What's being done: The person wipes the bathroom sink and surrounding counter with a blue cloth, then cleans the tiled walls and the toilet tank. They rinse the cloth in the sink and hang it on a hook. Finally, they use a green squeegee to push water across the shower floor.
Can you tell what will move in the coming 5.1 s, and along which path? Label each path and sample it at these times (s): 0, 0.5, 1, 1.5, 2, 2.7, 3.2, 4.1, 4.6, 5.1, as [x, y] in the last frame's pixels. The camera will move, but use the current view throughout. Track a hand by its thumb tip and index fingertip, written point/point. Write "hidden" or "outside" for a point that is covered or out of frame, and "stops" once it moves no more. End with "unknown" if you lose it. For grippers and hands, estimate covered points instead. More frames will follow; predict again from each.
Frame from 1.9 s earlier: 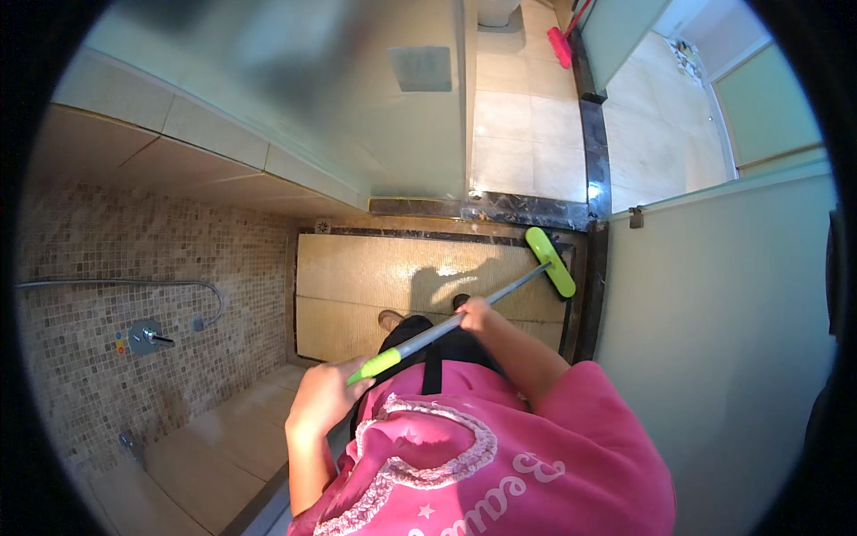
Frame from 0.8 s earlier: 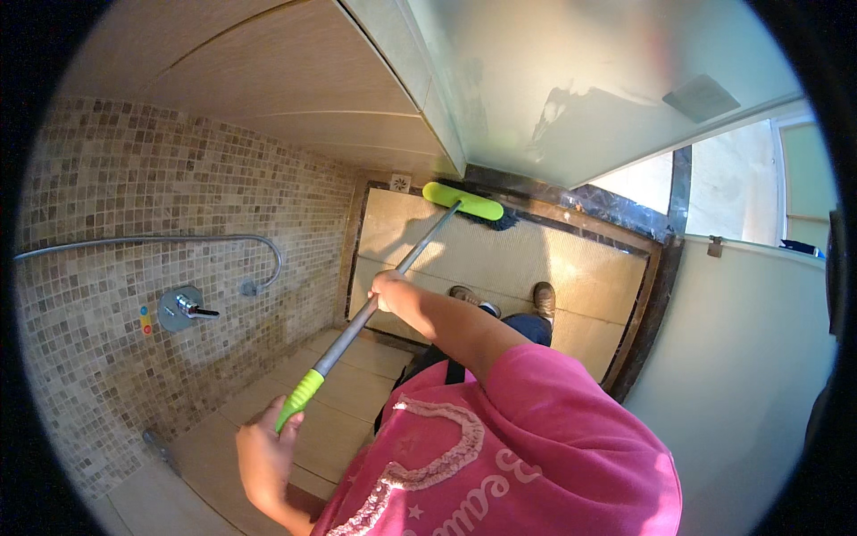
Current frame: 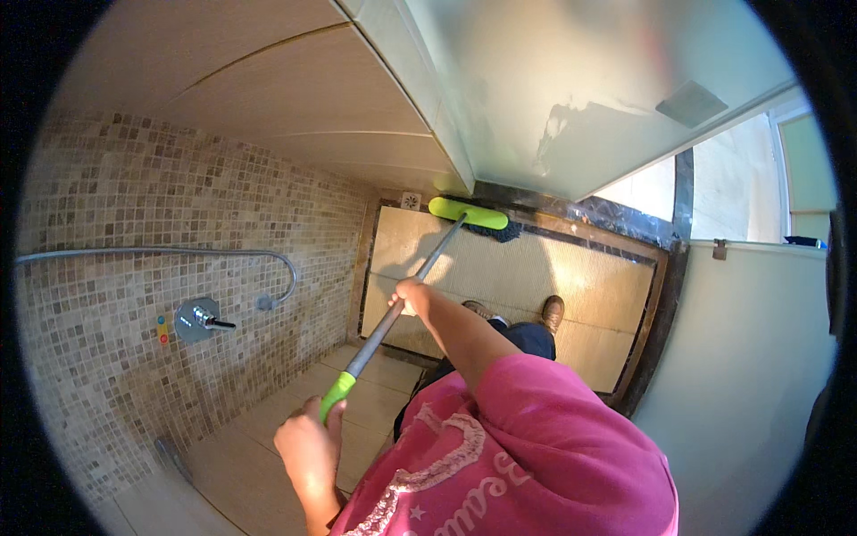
green long-handled floor broom: [423, 271] [525, 339] [727, 380] [720, 335] [669, 318] [428, 285] [417, 243] [426, 260] [348, 331] [344, 381]
left hand: [341, 407]/[323, 412] outside [743, 520]/[718, 519] [765, 358]/[747, 378] [627, 395]/[623, 415] [268, 423]/[297, 438] [273, 380]/[304, 396] [335, 475]/[377, 471] outside [338, 493]/[356, 492]
right hand: [399, 289]/[398, 289] [468, 316]/[468, 317] [660, 339]/[662, 347] [688, 308]/[690, 311] [610, 305]/[606, 303] [412, 291]/[411, 290] [402, 260]/[400, 263] [425, 279]/[425, 280] [375, 319]/[379, 320] [363, 352]/[364, 357]

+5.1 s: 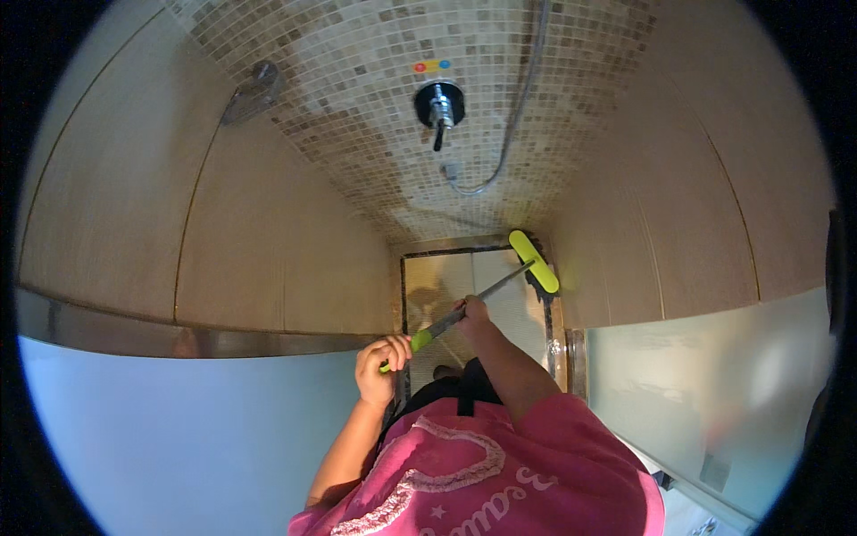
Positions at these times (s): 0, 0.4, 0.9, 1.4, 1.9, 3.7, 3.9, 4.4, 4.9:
green long-handled floor broom: [475, 300] [419, 292] [373, 298] [380, 337] [403, 446] [372, 472] [380, 492] outside outside
left hand: [389, 348]/[396, 366] [313, 351]/[328, 369] [326, 381]/[343, 392] [357, 448]/[382, 454] outside outside outside outside outside
right hand: [471, 295]/[467, 297] [409, 304]/[411, 304] [381, 317]/[382, 319] [402, 350]/[403, 349] [426, 429]/[426, 429] [409, 454]/[408, 453] [419, 471]/[417, 472] outside outside

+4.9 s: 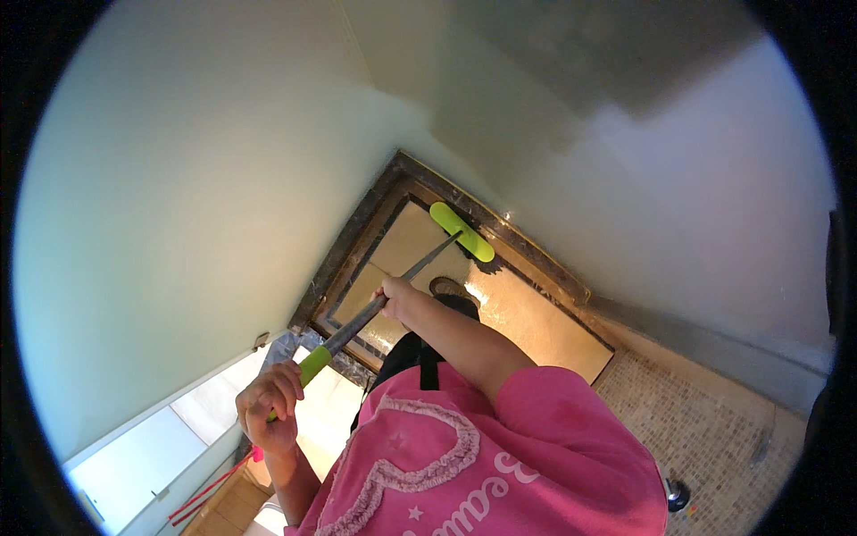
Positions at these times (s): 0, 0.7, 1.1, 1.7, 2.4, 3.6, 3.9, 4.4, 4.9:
green long-handled floor broom: [402, 280] [356, 244] [362, 280] [356, 363] [361, 461] [318, 399] [325, 450] [351, 493] [355, 476]
left hand: [269, 399]/[285, 418] [249, 385]/[264, 405] [300, 448]/[322, 461] [361, 531]/[381, 532] outside [295, 534]/outside outside outside outside
right hand: [380, 285]/[382, 285] [356, 268]/[359, 266] [371, 304]/[371, 302] [372, 377]/[372, 371] [376, 424]/[381, 421] [357, 382]/[355, 379] [355, 424]/[353, 423] [371, 444]/[369, 440] [381, 434]/[380, 434]

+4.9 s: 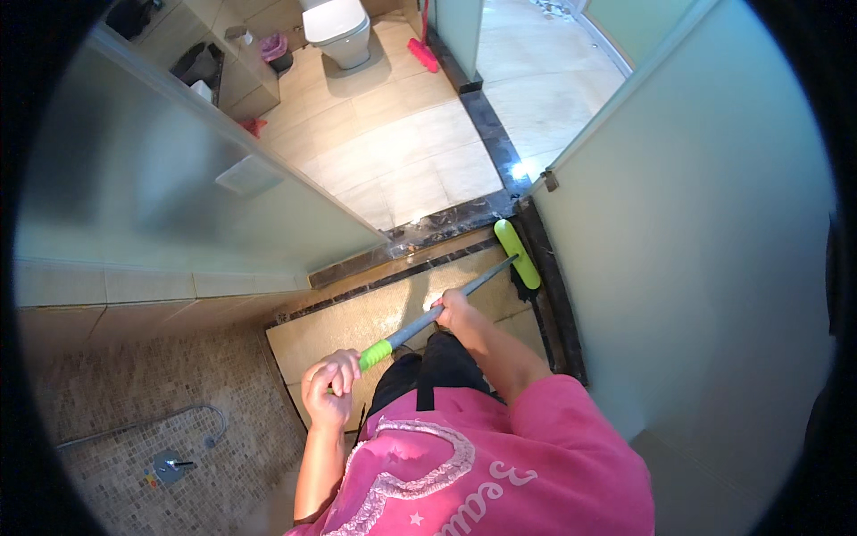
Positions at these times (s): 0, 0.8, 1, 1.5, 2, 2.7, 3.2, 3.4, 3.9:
green long-handled floor broom: [459, 295] [385, 339] [400, 330] [465, 302] [405, 342] [270, 421] [277, 425] [317, 396] [309, 372]
left hand: [338, 366]/[343, 391] [258, 478]/[283, 499] [255, 486]/[279, 506] [366, 362]/[375, 391] [271, 449]/[295, 468] [227, 533]/outside outside [232, 532]/outside [204, 476]/[226, 495]
right hand: [446, 297]/[445, 293] [377, 351]/[378, 352] [396, 344]/[395, 346] [470, 287]/[470, 292] [408, 345]/[407, 343] [301, 410]/[301, 412] [321, 406]/[320, 408] [359, 375]/[359, 376] [344, 370]/[341, 370]

